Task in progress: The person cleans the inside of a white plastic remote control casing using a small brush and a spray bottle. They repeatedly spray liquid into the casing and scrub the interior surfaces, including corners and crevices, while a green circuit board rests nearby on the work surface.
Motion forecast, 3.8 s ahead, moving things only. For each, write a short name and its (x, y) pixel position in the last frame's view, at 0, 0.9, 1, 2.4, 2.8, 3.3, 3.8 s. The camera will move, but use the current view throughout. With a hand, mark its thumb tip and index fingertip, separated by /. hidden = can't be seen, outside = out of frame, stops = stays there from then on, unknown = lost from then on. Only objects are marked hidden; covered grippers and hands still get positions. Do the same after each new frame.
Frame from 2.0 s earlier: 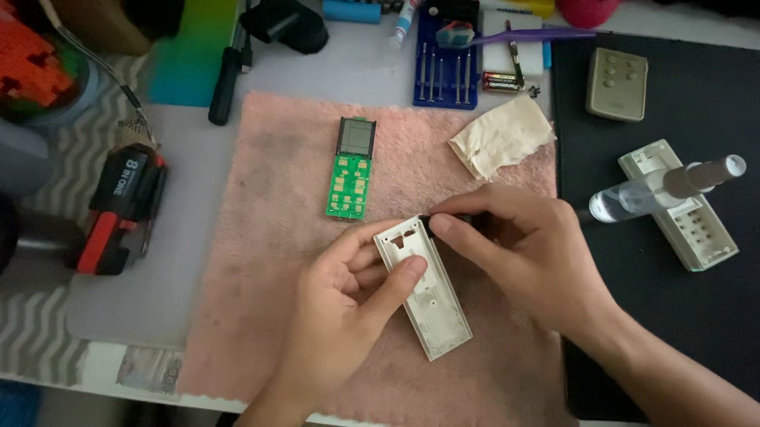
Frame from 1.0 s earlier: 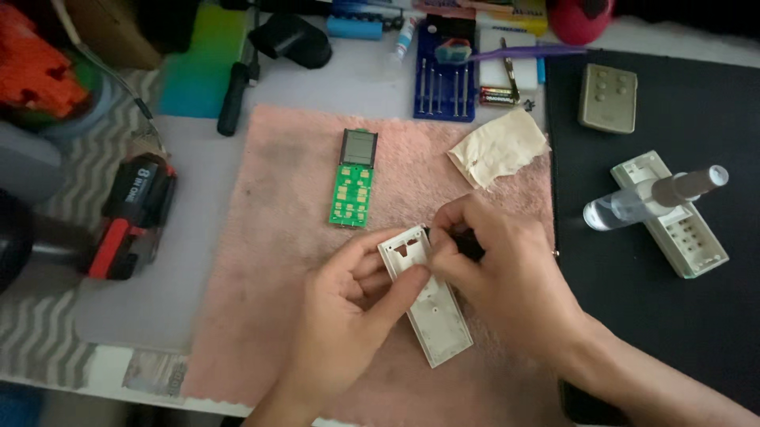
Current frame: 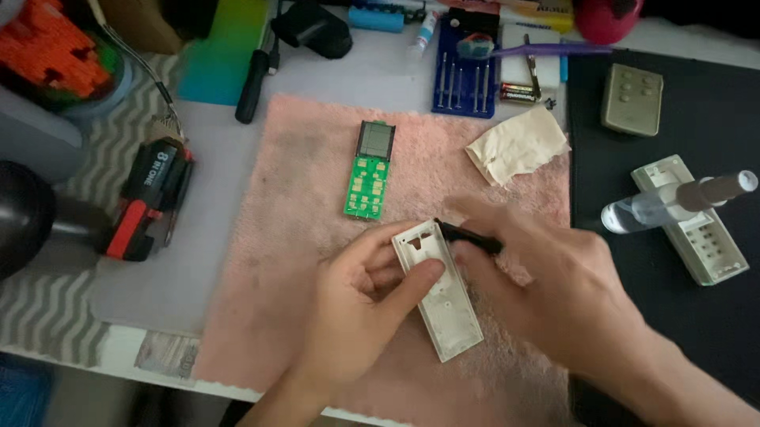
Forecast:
white remote back casing: (438, 291) (434, 290) (433, 288) (403, 315) (402, 327) (435, 360) (435, 349)
small black brush: (469, 237) (501, 300) (499, 292) (530, 303) (518, 314) (515, 325) (525, 312)
left hand: (436, 267)/(428, 227) (431, 268)/(422, 229) (431, 265)/(421, 229) (382, 316)/(355, 278) (380, 332)/(369, 300) (424, 378)/(412, 328) (425, 363)/(412, 305)
right hand: (462, 257)/(454, 205) (479, 301)/(472, 306) (475, 294)/(471, 295) (529, 317)/(516, 293) (507, 319)/(493, 299) (502, 334)/(499, 314) (509, 311)/(501, 299)

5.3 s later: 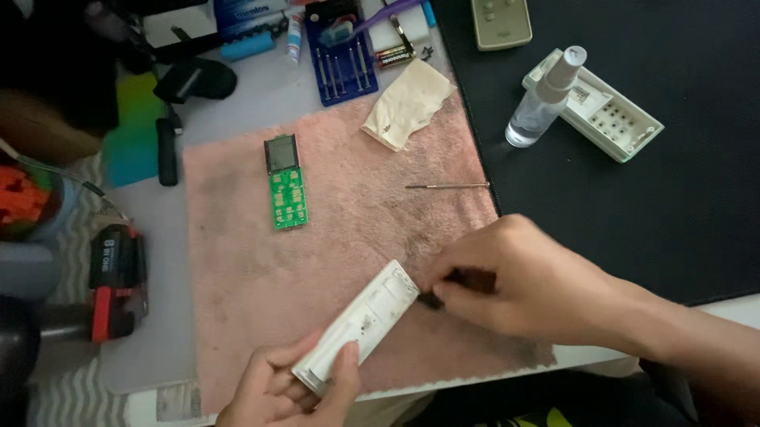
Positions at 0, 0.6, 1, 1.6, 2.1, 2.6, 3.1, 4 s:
white remote back casing: (357, 326) (350, 264) (362, 240) (364, 237) (364, 236) (360, 235) (358, 234) (349, 234)
small black brush: (457, 286) (446, 216) (403, 193) (390, 189) (397, 203) (435, 243) (442, 265) (423, 246)
left hand: (367, 345)/(337, 360) (368, 290)/(353, 252) (384, 269)/(357, 212) (386, 269)/(362, 214) (383, 266)/(363, 211) (383, 263)/(365, 204) (379, 261)/(358, 205) (372, 263)/(335, 210)
right hand: (438, 270)/(420, 270) (447, 241)/(445, 209) (399, 210)/(396, 183) (385, 205)/(382, 180) (389, 218)/(386, 201) (407, 249)/(397, 252) (422, 275)/(430, 295) (409, 257)/(403, 259)

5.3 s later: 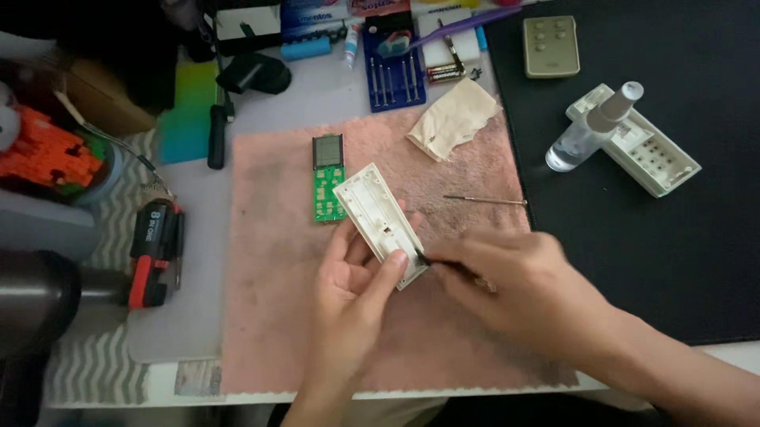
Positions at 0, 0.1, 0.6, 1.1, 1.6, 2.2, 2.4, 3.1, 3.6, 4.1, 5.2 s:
white remote back casing: (381, 227) (382, 226) (383, 226) (386, 225) (385, 229) (410, 271) (397, 273) (388, 267) (401, 263) (407, 263) (421, 272)
small black brush: (454, 268) (456, 273) (458, 266) (470, 277) (477, 259) (487, 224) (476, 228) (449, 221) (452, 222) (450, 219) (443, 225)
left hand: (403, 252)/(382, 200) (404, 252)/(383, 199) (403, 253)/(380, 199) (406, 255)/(377, 197) (402, 253)/(384, 199) (444, 304)/(395, 220) (421, 323)/(398, 243) (398, 303)/(364, 224) (413, 278)/(379, 232) (438, 307)/(404, 245) (447, 336)/(423, 279)
right hand: (439, 272)/(424, 258) (444, 278)/(433, 278) (445, 271)/(426, 267) (465, 284)/(444, 290) (474, 266)/(457, 253) (500, 234)/(492, 221) (490, 230)/(483, 227) (446, 229)/(451, 218) (449, 225)/(480, 234) (444, 225)/(467, 226) (437, 229)/(459, 232)

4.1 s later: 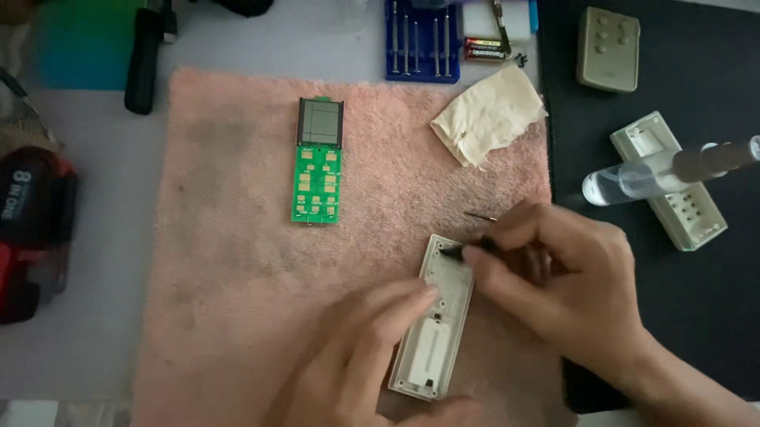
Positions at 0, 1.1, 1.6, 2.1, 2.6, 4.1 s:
left hand: (477, 392)/(429, 290) (473, 420)/(442, 330) (472, 422)/(441, 332) (473, 420)/(440, 331) (471, 423)/(440, 327) outside/(451, 285)
right hand: (467, 255)/(495, 262) (461, 261)/(491, 272) (461, 258)/(489, 265) (462, 258)/(488, 263) (456, 265)/(479, 267) (460, 261)/(493, 268)

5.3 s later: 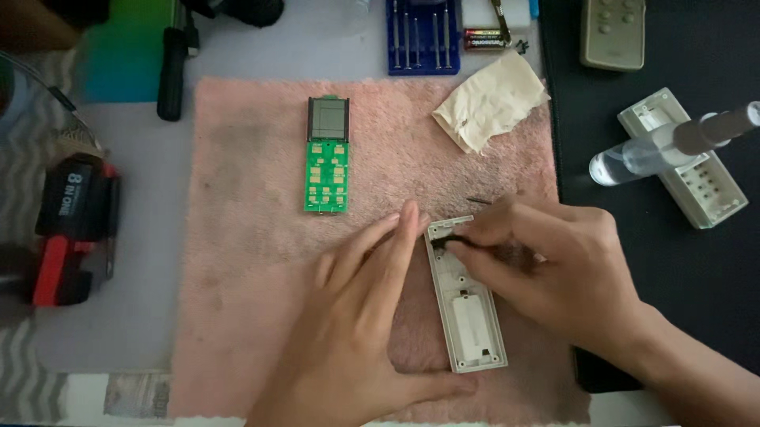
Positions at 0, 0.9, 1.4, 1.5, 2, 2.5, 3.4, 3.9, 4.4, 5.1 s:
small black brush: (463, 242) (465, 247) (466, 238) (466, 231) (462, 257) (462, 264) (460, 243) (468, 243) (466, 256) (463, 257)
right hand: (453, 251)/(476, 247) (447, 257)/(456, 243) (453, 254)/(456, 227) (453, 243)/(459, 221) (449, 269)/(457, 250) (451, 272)/(456, 261) (451, 254)/(459, 237) (461, 253)/(467, 234) (456, 269)/(463, 255) (453, 270)/(455, 256)

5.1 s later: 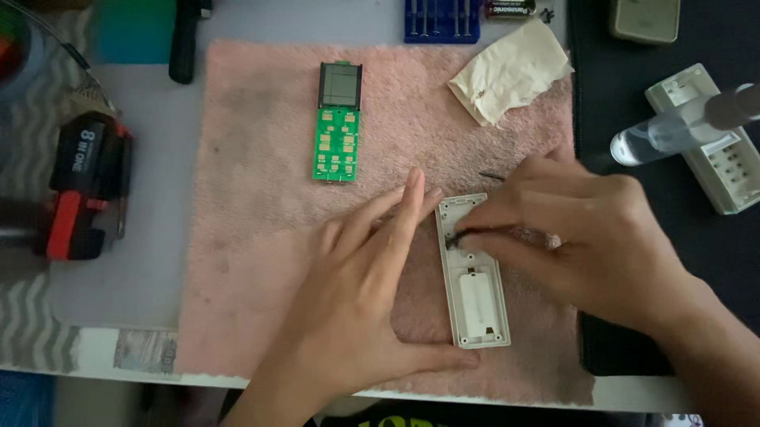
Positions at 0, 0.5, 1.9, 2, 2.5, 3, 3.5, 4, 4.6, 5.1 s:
white remote back casing: (473, 270) (461, 254) (461, 250) (461, 252) (461, 252) (462, 250) (463, 250) (462, 251) (456, 254) (456, 254)
small black brush: (474, 231) (470, 239) (451, 247) (455, 243) (453, 218) (452, 246) (453, 227) (450, 246) (442, 261) (443, 292)
left hand: (480, 369)/(415, 177) (461, 328)/(412, 178) stops
right hand: (462, 245)/(466, 230) (475, 239)/(461, 236) (462, 221)/(451, 241) (477, 208)/(455, 231) (482, 182)/(459, 208) (476, 205)/(451, 242) (489, 178)/(441, 220) (479, 199)/(445, 239) (463, 213)/(447, 247) (473, 253)/(449, 284)

